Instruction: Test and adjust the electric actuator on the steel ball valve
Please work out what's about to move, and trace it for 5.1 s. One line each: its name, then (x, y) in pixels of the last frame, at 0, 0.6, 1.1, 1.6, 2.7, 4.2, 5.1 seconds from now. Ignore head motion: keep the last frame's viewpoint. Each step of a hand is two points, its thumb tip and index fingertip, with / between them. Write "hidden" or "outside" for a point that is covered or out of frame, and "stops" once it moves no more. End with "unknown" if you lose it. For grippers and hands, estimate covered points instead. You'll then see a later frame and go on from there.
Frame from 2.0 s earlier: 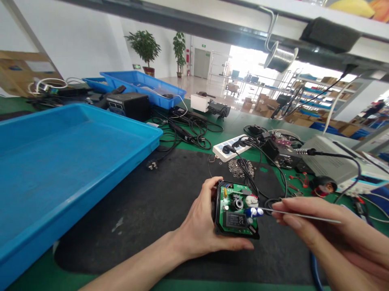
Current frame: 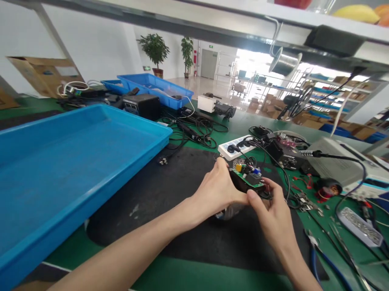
electric actuator with green circuit board on steel ball valve: (245, 183) (249, 185) (248, 184) (246, 183) (238, 194) stops
thin silver hex key: hidden hidden hidden hidden (282, 190) (256, 184) (256, 174)
left hand: (255, 199)/(230, 169) (251, 186)/(236, 176) (250, 186)/(235, 175) (256, 200)/(240, 174) (240, 219)/(233, 177) (238, 221)/(231, 176) (237, 221)/(231, 176)
right hand: (248, 192)/(261, 180) (268, 182)/(267, 192) (268, 181)/(262, 187) (262, 185)/(262, 184) (292, 200)/(289, 193) (260, 193)/(255, 186) (256, 174)/(257, 170)

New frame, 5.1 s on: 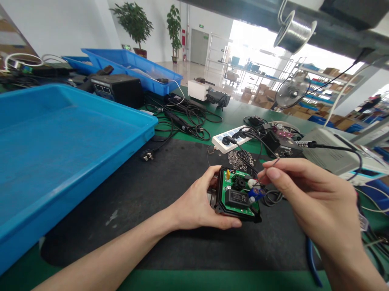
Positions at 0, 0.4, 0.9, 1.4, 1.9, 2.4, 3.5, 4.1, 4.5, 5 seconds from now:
thin silver hex key: (266, 173) (265, 172) (264, 171) (254, 166) (242, 174) (242, 177) (264, 162) (269, 185) (269, 187) (266, 199)
right hand: (266, 173)/(267, 167) (267, 172)/(266, 165) (268, 170)/(266, 165) (257, 155)/(258, 146) (236, 161)/(237, 159) (236, 166)/(237, 171) (266, 157)/(266, 162) (275, 195)/(276, 188) (272, 197)/(269, 192) (280, 205)/(270, 203)

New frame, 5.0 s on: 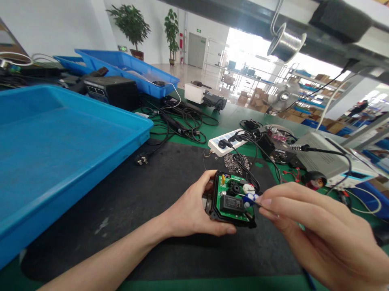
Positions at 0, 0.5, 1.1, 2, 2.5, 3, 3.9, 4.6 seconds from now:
thin silver hex key: (260, 205) (261, 208) (242, 177) (263, 182) (257, 201) (262, 214) (258, 191) (244, 177)
right hand: (273, 211)/(264, 210) (273, 215)/(264, 214) (240, 162)/(243, 170) (262, 185)/(267, 181) (268, 206)/(263, 205) (276, 217)/(269, 220) (265, 187)/(267, 181) (244, 165)/(246, 167)

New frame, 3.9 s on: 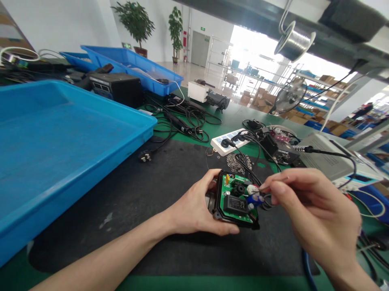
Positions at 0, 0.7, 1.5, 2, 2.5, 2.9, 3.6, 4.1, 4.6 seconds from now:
thin silver hex key: (263, 190) (249, 177) (267, 209) (264, 218) (273, 209) (257, 179) (248, 176) (249, 174) (264, 174)
right hand: (270, 187)/(273, 181) (250, 164)/(251, 166) (280, 216)/(274, 218) (281, 230)/(271, 233) (275, 212)/(272, 209) (264, 167)/(263, 169) (245, 160)/(247, 166) (246, 157)/(247, 163) (265, 171)/(268, 166)

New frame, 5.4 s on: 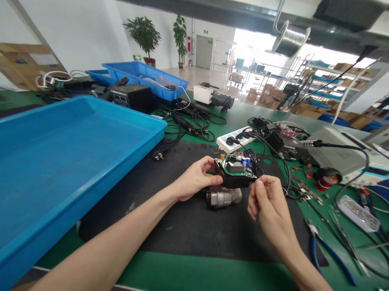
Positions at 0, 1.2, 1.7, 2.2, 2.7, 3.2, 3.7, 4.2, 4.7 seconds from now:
electric actuator with green circuit board on steel ball valve: (233, 178) (240, 185) (250, 199) (250, 198) (250, 197) (250, 197) (250, 197) (248, 197) (243, 194)
left hand: (229, 179)/(221, 167) (255, 202)/(238, 161) (263, 228)/(248, 174) (262, 228)/(247, 175) (262, 227)/(246, 175) (262, 228)/(246, 176) (262, 228)/(247, 176) (258, 228)/(248, 175) (246, 223)/(247, 166)
right hand: (258, 182)/(257, 186) (262, 185)/(260, 171) (273, 201)/(270, 190) (262, 195)/(260, 196) (265, 195)/(262, 201) (265, 196)/(258, 200) (265, 196)/(256, 196) (263, 197)/(256, 197) (314, 173)/(294, 179)

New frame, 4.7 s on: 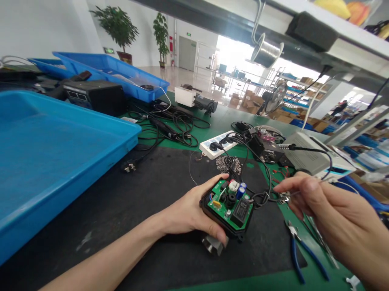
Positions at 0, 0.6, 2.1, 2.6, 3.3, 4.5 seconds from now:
electric actuator with green circuit board on steel ball valve: (227, 210) (231, 210) (233, 211) (234, 212) (234, 210) (236, 209)
thin silver hex key: (296, 192) (279, 190) (250, 173) (244, 172) (256, 181) (246, 170)
left hand: (231, 247)/(230, 176) (228, 221)/(234, 180) (225, 215)/(235, 183) (227, 216)/(236, 184) (227, 214)/(235, 185) (241, 240)/(224, 189)
right hand: (295, 186)/(277, 190) (277, 194)/(265, 191) (245, 174)/(243, 175) (239, 172)/(239, 174) (254, 184)/(252, 184) (242, 172)/(242, 174)

